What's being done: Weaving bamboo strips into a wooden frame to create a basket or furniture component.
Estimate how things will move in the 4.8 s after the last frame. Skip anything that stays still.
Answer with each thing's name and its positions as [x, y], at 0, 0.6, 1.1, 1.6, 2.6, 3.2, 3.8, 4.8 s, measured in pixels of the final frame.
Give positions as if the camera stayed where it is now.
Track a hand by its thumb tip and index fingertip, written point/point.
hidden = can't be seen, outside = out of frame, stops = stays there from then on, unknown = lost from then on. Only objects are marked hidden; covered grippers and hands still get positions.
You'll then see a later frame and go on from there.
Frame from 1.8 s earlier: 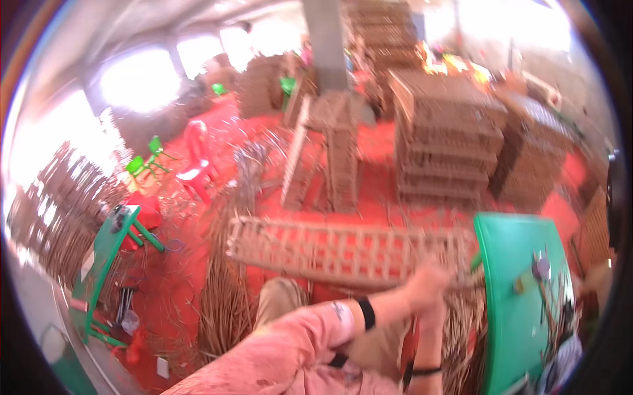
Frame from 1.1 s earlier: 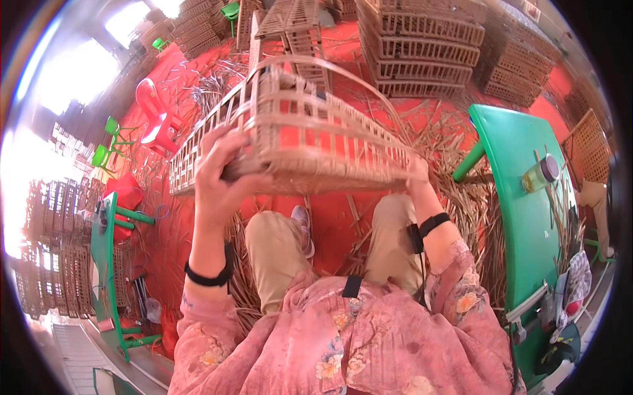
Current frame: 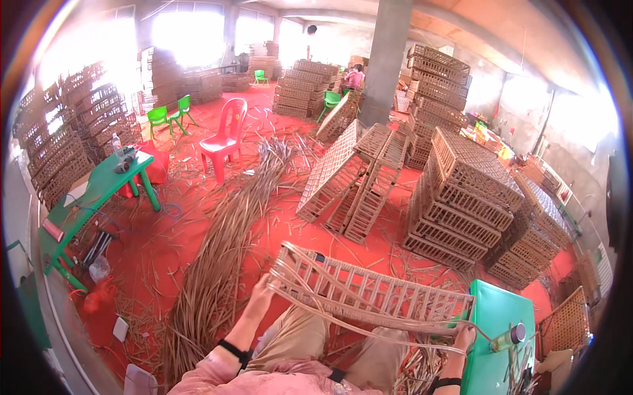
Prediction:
woven rectangular basket frame: [371, 294] [389, 297] [387, 291] [391, 308] [396, 307] stops
bunch of long bamboo weaving strips: [361, 331] [378, 331] [376, 321] [371, 336] [235, 265] [325, 321] [260, 245] [341, 329]
left hand: [276, 281]/[280, 274] [298, 278]/[302, 277] [300, 274]/[300, 275] [305, 303]/[303, 295] [187, 236]/[202, 241] [316, 279]/[321, 272] [232, 248]/[235, 265] [323, 332]/[327, 317]
right hand: [465, 323]/[462, 324] [480, 331]/[476, 331] [481, 320]/[480, 319] [496, 318]/[489, 323] [442, 353]/[449, 344] [421, 356]/[436, 344] [421, 352]/[436, 341] [343, 370]/[344, 350]

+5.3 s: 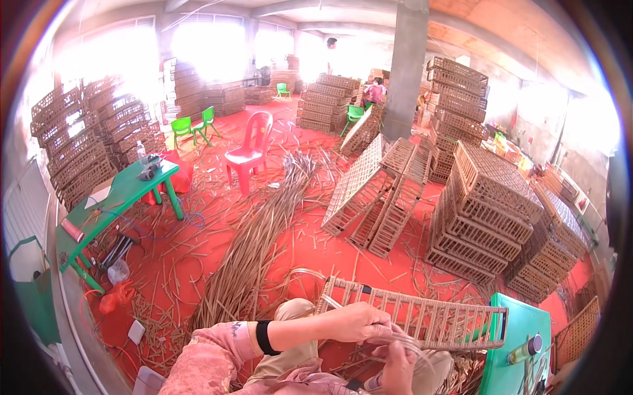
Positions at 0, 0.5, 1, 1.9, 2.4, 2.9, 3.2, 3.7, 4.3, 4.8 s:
bunch of long bamboo weaving strips: [388, 338] [436, 330] [440, 330] [455, 343] [456, 349] [401, 309] [390, 313] [386, 312] [360, 306] [324, 297]
left hand: [389, 331]/[385, 334] [423, 321]/[417, 321] [431, 322]/[421, 325] [440, 340]/[430, 346] [433, 357]/[411, 348] [319, 294]/[323, 287] [314, 300]/[302, 308] [326, 300]/[311, 311] [267, 273]/[259, 285] [223, 260]/[224, 278]
right hand: [388, 345]/[384, 331] [436, 330]/[442, 318] [428, 338]/[444, 311] [440, 347]/[458, 323] [485, 345]/[483, 335] [506, 322]/[501, 318] [500, 317]/[493, 317] [452, 327]/[452, 310] [478, 329]/[476, 326] [489, 325]/[484, 323]

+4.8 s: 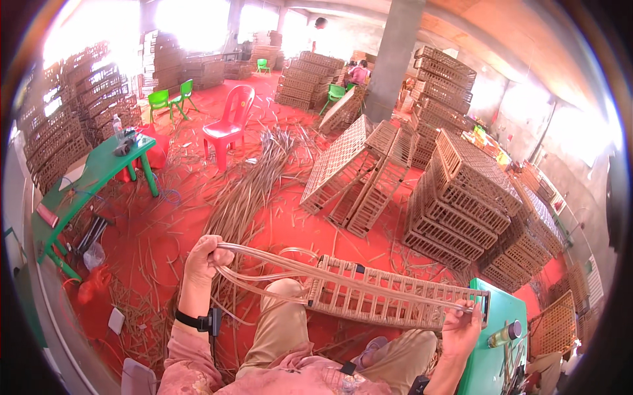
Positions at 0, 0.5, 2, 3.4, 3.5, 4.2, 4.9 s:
bunch of long bamboo weaving strips: [321, 275] [291, 268] [324, 297] [269, 267] [268, 266] [261, 292] [300, 280]
left hand: [210, 238]/[212, 258] [195, 256]/[201, 258] [307, 304]/[307, 293] [262, 273]/[260, 271] [262, 271]/[261, 268] [318, 285]/[318, 280] [353, 291]/[353, 287]
right hand: [478, 304]/[472, 302] [368, 260]/[356, 261] [358, 293]/[356, 283] [356, 302]/[357, 295] [356, 302]/[357, 295] [346, 290]/[345, 288] [377, 296]/[376, 303]

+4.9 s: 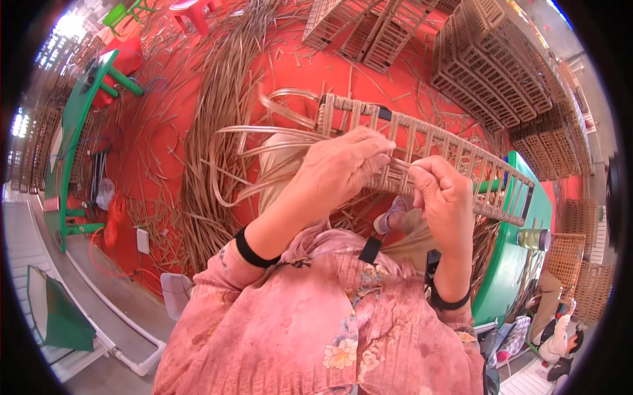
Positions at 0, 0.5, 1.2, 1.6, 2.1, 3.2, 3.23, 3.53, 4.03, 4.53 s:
woven rectangular basket frame: [427, 153] [429, 163] [428, 173] [421, 171] [448, 180] [457, 188] [455, 188] [447, 184] [449, 186] [456, 184]
bunch of long bamboo weaving strips: [297, 140] [292, 147] [412, 162] [406, 171] [465, 191] [462, 188] [461, 187] [460, 191] [511, 214] [481, 195]
left hand: [376, 155]/[376, 147] [358, 161]/[357, 150] [401, 172]/[400, 168] [397, 170]/[392, 168] [449, 187]/[448, 182] [461, 192]/[461, 182] [459, 191]/[459, 180] [460, 190]/[460, 181] [500, 206]/[503, 198] [478, 193]/[466, 190]
right hand: [413, 166]/[410, 176] [384, 164]/[390, 169] [441, 173]/[435, 174] [415, 173]/[417, 185] [486, 193]/[477, 196] [484, 195]/[475, 195] [480, 193]/[470, 195] [466, 190]/[460, 203] [525, 219]/[518, 219] [489, 196]/[478, 209]

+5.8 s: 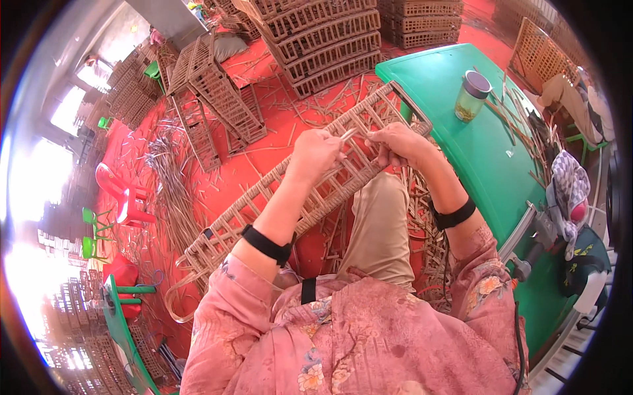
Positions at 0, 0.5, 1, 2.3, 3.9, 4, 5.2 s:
woven rectangular basket frame: [302, 183] [296, 187] [284, 211] [268, 201] [225, 231] [225, 231] [218, 238]
bunch of long bamboo weaving strips: [348, 135] [363, 137] [310, 200] [269, 202] [300, 195] [295, 197] [340, 184]
left hand: [339, 142]/[339, 150] [356, 143]/[354, 150] [374, 179]/[366, 159] [210, 261]/[203, 252] [289, 211]/[291, 210] [287, 211]/[287, 211] [320, 193]/[315, 187]
right hand: [371, 131]/[370, 147] [369, 130]/[368, 139] [381, 126]/[387, 134] [386, 109]/[393, 116] [327, 181]/[326, 179] [328, 182]/[330, 177] [369, 145]/[376, 144]

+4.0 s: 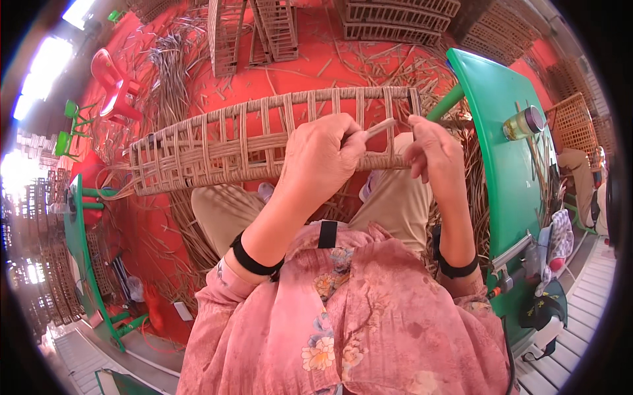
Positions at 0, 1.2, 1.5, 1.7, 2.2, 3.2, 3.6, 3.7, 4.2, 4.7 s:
woven rectangular basket frame: [272, 136] [244, 145] [225, 152] [224, 151] [261, 128] [252, 133] [252, 137] stops
bunch of long bamboo weaving strips: [379, 127] [404, 134] [449, 122] [448, 117] [452, 115] [461, 117] [457, 112] [460, 113] [460, 115] [457, 121]
left hand: [365, 139]/[359, 139] [390, 135]/[386, 126] [338, 141]/[333, 126] [283, 144]/[274, 134] [150, 175]/[145, 166] [183, 168]/[173, 161] [188, 160]/[173, 153] [187, 156]/[171, 147] [215, 162]/[200, 155] [237, 145]/[211, 126]
right hand: [419, 129]/[411, 124] [443, 113]/[446, 115] [525, 133]/[523, 136] [519, 130]/[518, 134] [518, 135]/[517, 142] [520, 135]/[519, 141] [518, 135]/[517, 141] [519, 137]/[518, 144] [520, 139]/[519, 144] [516, 141]/[514, 146]

